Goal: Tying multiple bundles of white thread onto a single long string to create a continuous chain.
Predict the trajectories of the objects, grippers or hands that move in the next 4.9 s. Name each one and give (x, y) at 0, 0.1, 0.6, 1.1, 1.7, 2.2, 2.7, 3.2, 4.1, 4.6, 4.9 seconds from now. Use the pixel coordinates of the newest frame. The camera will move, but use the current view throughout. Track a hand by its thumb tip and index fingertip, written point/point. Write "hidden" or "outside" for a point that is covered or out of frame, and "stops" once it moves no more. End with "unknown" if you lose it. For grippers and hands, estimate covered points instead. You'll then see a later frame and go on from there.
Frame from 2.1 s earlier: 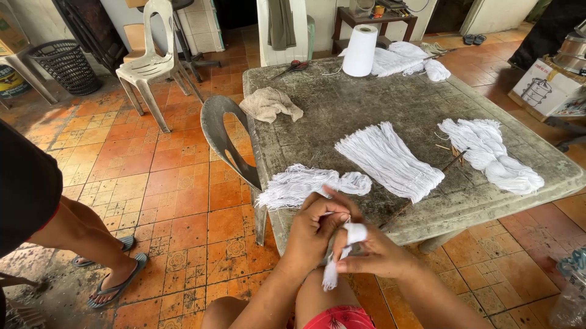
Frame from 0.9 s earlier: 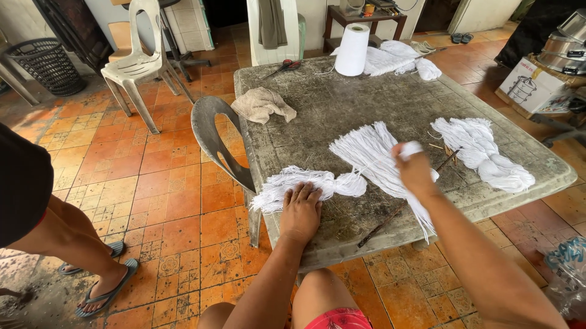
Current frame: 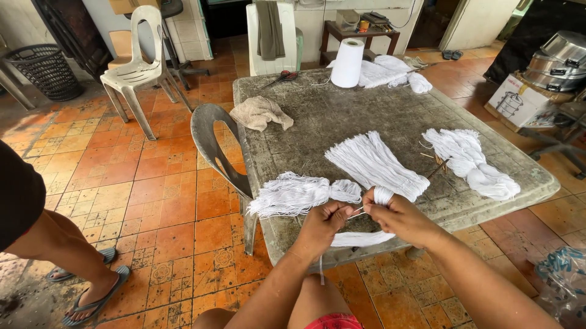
white thread bundle: (381, 215) (384, 225) (405, 225) (404, 228) (424, 217) (364, 224) (366, 225) (352, 242) (354, 237) (442, 219) (411, 186)
white thread strand: (355, 213) (359, 212) (350, 219) (348, 219) (345, 206) (333, 230) (339, 224) (330, 220) (341, 222) hidden hidden
left hand: (352, 205)/(356, 209) (348, 215)/(348, 219) (287, 223)/(286, 223) (303, 224)/(299, 224) (288, 222)/(285, 224) (336, 215)/(336, 200) (337, 227)/(336, 228) (327, 219)/(327, 211) (334, 224)/(336, 224) (317, 202)/(318, 201) (312, 208)/(314, 199)
right hand: (373, 208)/(368, 215) (371, 202)/(368, 206) (406, 199)/(404, 202) (402, 197)/(399, 200) (418, 195)/(423, 184) (337, 220)/(343, 207) (349, 220)/(345, 214) (337, 225)/(335, 224) (364, 211)/(351, 207) (486, 172)/(484, 150) (389, 191)/(387, 185)

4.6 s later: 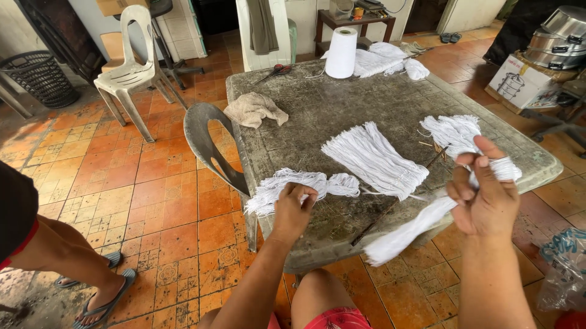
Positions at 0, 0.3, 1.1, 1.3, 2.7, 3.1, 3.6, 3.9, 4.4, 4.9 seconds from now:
white thread bundle: (440, 210) (408, 177) (404, 208) (434, 195) (477, 204) (407, 232) (388, 236) (397, 233) stops
white thread strand: hidden hidden hidden (379, 170) (249, 235) (379, 230) (361, 225) (346, 216) (341, 226) (336, 229)
left hand: (313, 198)/(314, 196) (310, 204)/(311, 195) (310, 204)/(311, 197) (309, 204)/(310, 197) (276, 182)/(282, 188) (347, 171)/(345, 166) (352, 221)/(349, 224) (308, 227)/(306, 229) (302, 228)/(301, 227) (293, 238)/(291, 239)
right hand: (483, 160)/(480, 136) (386, 184)/(383, 177) (381, 176)/(384, 186) (435, 159)/(431, 176) (489, 167)/(489, 169) (392, 202)/(384, 209) (375, 217)/(371, 222) (402, 203)/(401, 207) (403, 205)/(401, 209) (398, 206)/(396, 210)

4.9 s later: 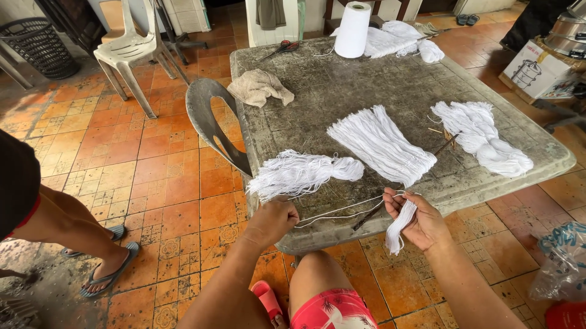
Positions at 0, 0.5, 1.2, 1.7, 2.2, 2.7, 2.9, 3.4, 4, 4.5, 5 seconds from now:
white thread bundle: (403, 218) (410, 220) (331, 238) (336, 244) (309, 269) (327, 247) (326, 249) (318, 258) (401, 165) (395, 208) (396, 211)
white thread strand: (339, 213) (352, 213) (292, 262) (293, 245) (294, 234) (301, 244) (302, 240) (298, 244) hidden hidden hidden
white thread strand: hidden hidden hidden hidden hidden hidden hidden hidden hidden (217, 189) (197, 215)
left hand: (295, 220)/(293, 221) (292, 223)/(291, 220) (272, 236)/(282, 219) (294, 244)/(295, 248) (289, 238)/(290, 237) (297, 246)/(299, 247) (300, 244)/(301, 246) (306, 241)/(310, 245) (296, 174)/(296, 168) (187, 197)/(190, 197) (140, 189)/(141, 192)
right hand: (404, 191)/(402, 196) (413, 190)/(415, 191) (300, 249)/(301, 245) (304, 246)/(306, 226) (299, 243)/(300, 239) (308, 240)/(303, 235) (312, 242)/(306, 238) (324, 244)/(298, 214) (383, 162)/(366, 165) (314, 188)/(320, 167) (315, 189)/(317, 165)

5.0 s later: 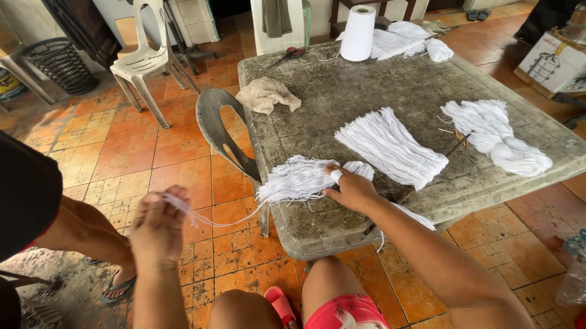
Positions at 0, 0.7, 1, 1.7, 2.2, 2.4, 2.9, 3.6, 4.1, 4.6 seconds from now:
white thread bundle: (407, 213) (383, 198) (389, 199) (385, 207) (443, 182) (472, 171) (495, 167) (391, 232) (394, 218) (402, 220)
white thread strand: (211, 221) (306, 163) (358, 183) (351, 206) (374, 189) (394, 219) (377, 189) (373, 227) (363, 212) (360, 195)
left hand: (156, 197)/(158, 200) (305, 138)/(308, 140) (351, 171)/(353, 161) (353, 186)/(352, 184) (318, 200)/(314, 190) (326, 222)/(313, 208) (335, 208)/(334, 220) (376, 189)/(386, 177) (359, 208)/(361, 208) (329, 206)/(325, 209)
right hand: (324, 193)/(326, 169) (350, 162)/(351, 164) (365, 164)/(364, 169) (357, 199)/(351, 182) (447, 140)/(444, 142) (470, 132)/(468, 138) (554, 114)/(549, 118) (374, 218)/(367, 215) (371, 215)/(368, 210) (400, 178)/(400, 182)

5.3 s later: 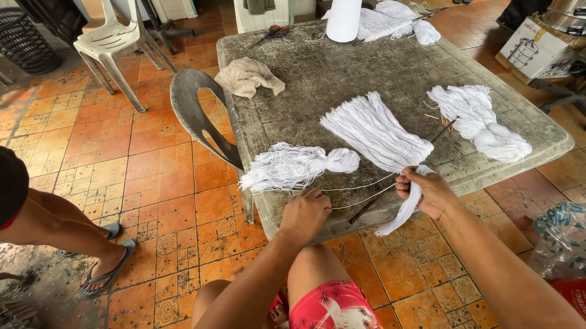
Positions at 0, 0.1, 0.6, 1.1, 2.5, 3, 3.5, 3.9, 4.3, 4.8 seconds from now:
white thread bundle: (412, 201) (415, 202) (437, 210) (432, 210) (310, 237) (289, 260) (299, 238) (304, 238) (304, 239) (316, 249)
white thread strand: (362, 195) (365, 195) (377, 200) (368, 195) (271, 248) (273, 248) (272, 236) (277, 245) (286, 237) (305, 226)
left hand: (329, 212)/(324, 210) (329, 209)/(325, 209) (314, 237)/(313, 245) (301, 177)/(301, 185) (271, 244)/(277, 237) (275, 251)/(278, 247) (264, 243)/(264, 239) (273, 247)/(276, 249) (276, 242)/(276, 244) (290, 229)/(291, 230)
right hand: (404, 170)/(403, 173) (410, 172)/(408, 173) (434, 184)/(433, 179) (427, 184)/(424, 181) (278, 243)/(278, 226) (279, 242)/(269, 241) (279, 243)/(278, 243) (279, 242)/(280, 238) (300, 231)/(293, 233) (338, 226)/(308, 189)

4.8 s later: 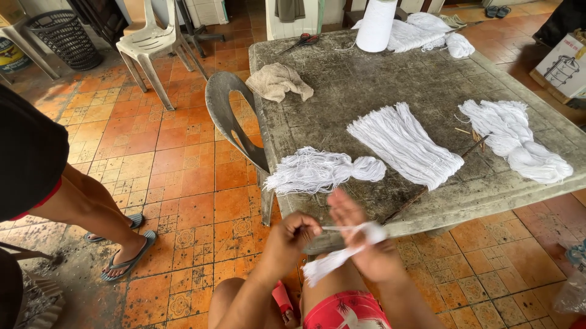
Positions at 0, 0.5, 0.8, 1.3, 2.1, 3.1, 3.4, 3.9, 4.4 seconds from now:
white thread bundle: (346, 251) (375, 183) (369, 207) (500, 221) (462, 214) (435, 202) (380, 244) (410, 221) (418, 219)
white thread strand: hidden hidden (334, 191) (491, 179) (421, 226) (358, 208) (360, 223) (378, 194) (365, 200)
left hand: (318, 231)/(319, 231) (317, 177)/(315, 176) (335, 179)/(332, 177) (329, 157)/(328, 162) (351, 206)/(350, 203) (367, 200)/(370, 202) (377, 206)/(373, 185) (345, 199)/(342, 207) (300, 201)/(301, 200)
right hand: (370, 230)/(339, 192) (351, 192)/(347, 175) (343, 181)/(342, 176) (541, 195)/(544, 189) (438, 213)/(436, 211) (406, 210)/(412, 195) (373, 215)/(371, 216) (423, 185)/(415, 187) (435, 184)/(428, 184)

